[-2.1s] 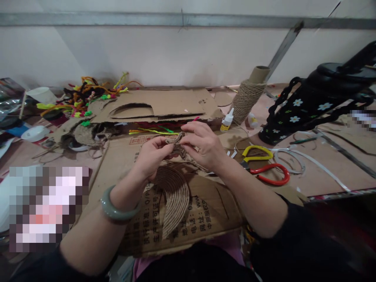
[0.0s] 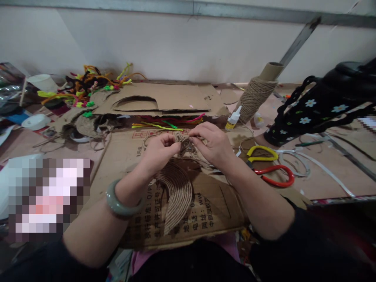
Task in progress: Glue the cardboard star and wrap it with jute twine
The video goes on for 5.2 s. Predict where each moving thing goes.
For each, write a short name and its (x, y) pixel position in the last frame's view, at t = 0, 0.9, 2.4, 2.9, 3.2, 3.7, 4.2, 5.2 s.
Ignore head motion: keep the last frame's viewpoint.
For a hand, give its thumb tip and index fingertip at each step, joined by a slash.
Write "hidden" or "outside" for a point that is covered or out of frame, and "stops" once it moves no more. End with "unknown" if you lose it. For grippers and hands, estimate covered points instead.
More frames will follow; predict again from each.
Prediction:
left hand: (183, 146)/(182, 145) (180, 142)/(179, 143) (184, 140)/(183, 147) (187, 155)/(188, 154) (189, 156)/(189, 153) (190, 150)/(187, 152) (182, 146)/(179, 150) (182, 141)/(178, 145)
right hand: (192, 137)/(188, 137) (187, 143)/(181, 142) (190, 144)/(183, 132) (193, 147)/(182, 130) (193, 145)/(183, 128) (193, 143)/(185, 132) (193, 140)/(189, 136) (187, 143)/(185, 146)

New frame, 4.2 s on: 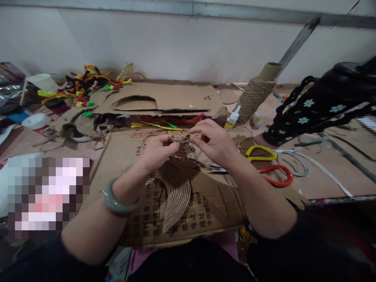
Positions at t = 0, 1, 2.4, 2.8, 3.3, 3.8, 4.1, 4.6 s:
left hand: (181, 145)/(177, 150) (180, 140)/(176, 145) (184, 140)/(180, 141) (186, 151)/(185, 151) (187, 155)/(185, 159) (181, 145)/(179, 149) (180, 144)/(178, 146) (179, 140)/(178, 143)
right hand: (192, 139)/(188, 136) (186, 143)/(183, 145) (188, 142)/(186, 135) (188, 146)/(183, 138) (191, 150)/(184, 141) (190, 141)/(188, 139) (189, 139)/(188, 141) (183, 145)/(183, 146)

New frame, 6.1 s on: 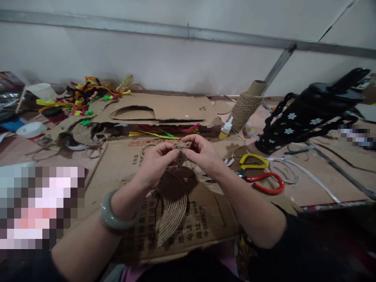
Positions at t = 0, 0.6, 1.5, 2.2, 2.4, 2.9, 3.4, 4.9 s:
twine-wrapped cardboard star: (182, 150) (180, 153) (184, 155) (183, 155) (181, 153) (184, 162) (183, 161) (174, 145)
left hand: (182, 151)/(177, 154) (182, 151)/(176, 154) (186, 156)/(183, 160) (185, 155)/(180, 160) (182, 152)/(178, 156) (184, 160)/(180, 165) (182, 169)/(183, 170) (177, 147)/(173, 146)
right hand: (182, 151)/(181, 143) (183, 152)/(180, 144) (185, 154)/(181, 146) (184, 155)/(180, 144) (183, 151)/(181, 140) (189, 163)/(175, 154) (189, 164)/(175, 151) (183, 151)/(185, 147)

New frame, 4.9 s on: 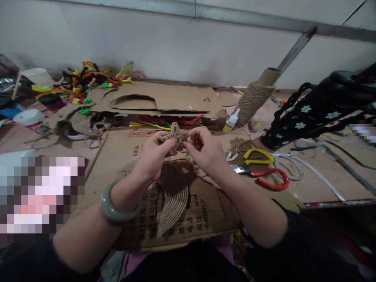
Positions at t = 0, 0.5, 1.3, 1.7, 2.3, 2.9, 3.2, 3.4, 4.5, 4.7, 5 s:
twine-wrapped cardboard star: (176, 137) (184, 140) (177, 139) (180, 141) (180, 141) (183, 142) (186, 149) (185, 146) (182, 140) (182, 139) (183, 143)
left hand: (180, 139)/(175, 137) (186, 147)/(184, 143) (182, 142)/(180, 141) (185, 145)/(182, 143) (185, 149)/(185, 142) (188, 149)/(185, 143) (188, 155)/(186, 156) (185, 149)/(184, 149) (182, 143)/(181, 143) stops
right hand: (186, 143)/(188, 139) (189, 142)/(192, 129) (186, 147)/(185, 131) (186, 148)/(185, 131) (187, 146)/(184, 131) (189, 145)/(186, 132) (192, 149)/(184, 137) (189, 143)/(186, 134) (190, 142)/(189, 144) (188, 142)/(188, 134) (187, 143)/(186, 137)

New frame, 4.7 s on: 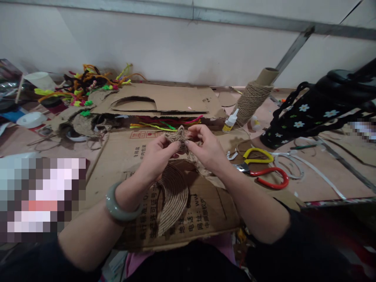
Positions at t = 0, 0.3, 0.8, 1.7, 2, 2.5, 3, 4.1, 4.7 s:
twine-wrapped cardboard star: (182, 139) (182, 144) (182, 146) (186, 158) (183, 147) (178, 140) (177, 138) (179, 139) (181, 139)
left hand: (183, 143)/(181, 143) (183, 141)/(179, 143) (183, 146)/(180, 148) (185, 159)/(181, 165) (179, 146)/(177, 151) (178, 140)/(177, 145) (179, 137)/(176, 142) (177, 138)/(175, 142) (182, 140)/(179, 143)
right hand: (187, 142)/(187, 134) (186, 143)/(185, 137) (187, 145)/(184, 135) (191, 153)/(183, 142) (189, 142)/(186, 142) (182, 145)/(179, 147) (182, 145)/(176, 140) (187, 140)/(189, 133) (182, 144)/(181, 139)

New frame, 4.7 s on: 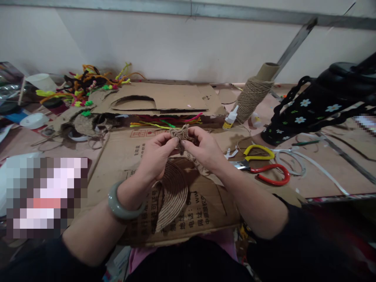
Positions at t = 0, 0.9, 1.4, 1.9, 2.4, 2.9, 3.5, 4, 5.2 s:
twine-wrapped cardboard star: (180, 137) (182, 141) (184, 147) (182, 143) (188, 159) (181, 144) (174, 136) (175, 137) (183, 139)
left hand: (181, 138)/(178, 140) (183, 142)/(182, 143) (184, 145)/(180, 152) (183, 144)/(178, 149) (190, 159)/(183, 165) (182, 147)/(180, 148) (179, 136)/(176, 139) (178, 136)/(174, 140) (185, 142)/(182, 144)
right hand: (182, 141)/(180, 137) (185, 146)/(179, 140) (188, 150)/(179, 142) (189, 143)/(184, 132) (194, 156)/(181, 148) (190, 138)/(186, 137) (182, 146)/(176, 142) (181, 148)/(178, 146) (184, 144)/(183, 136)

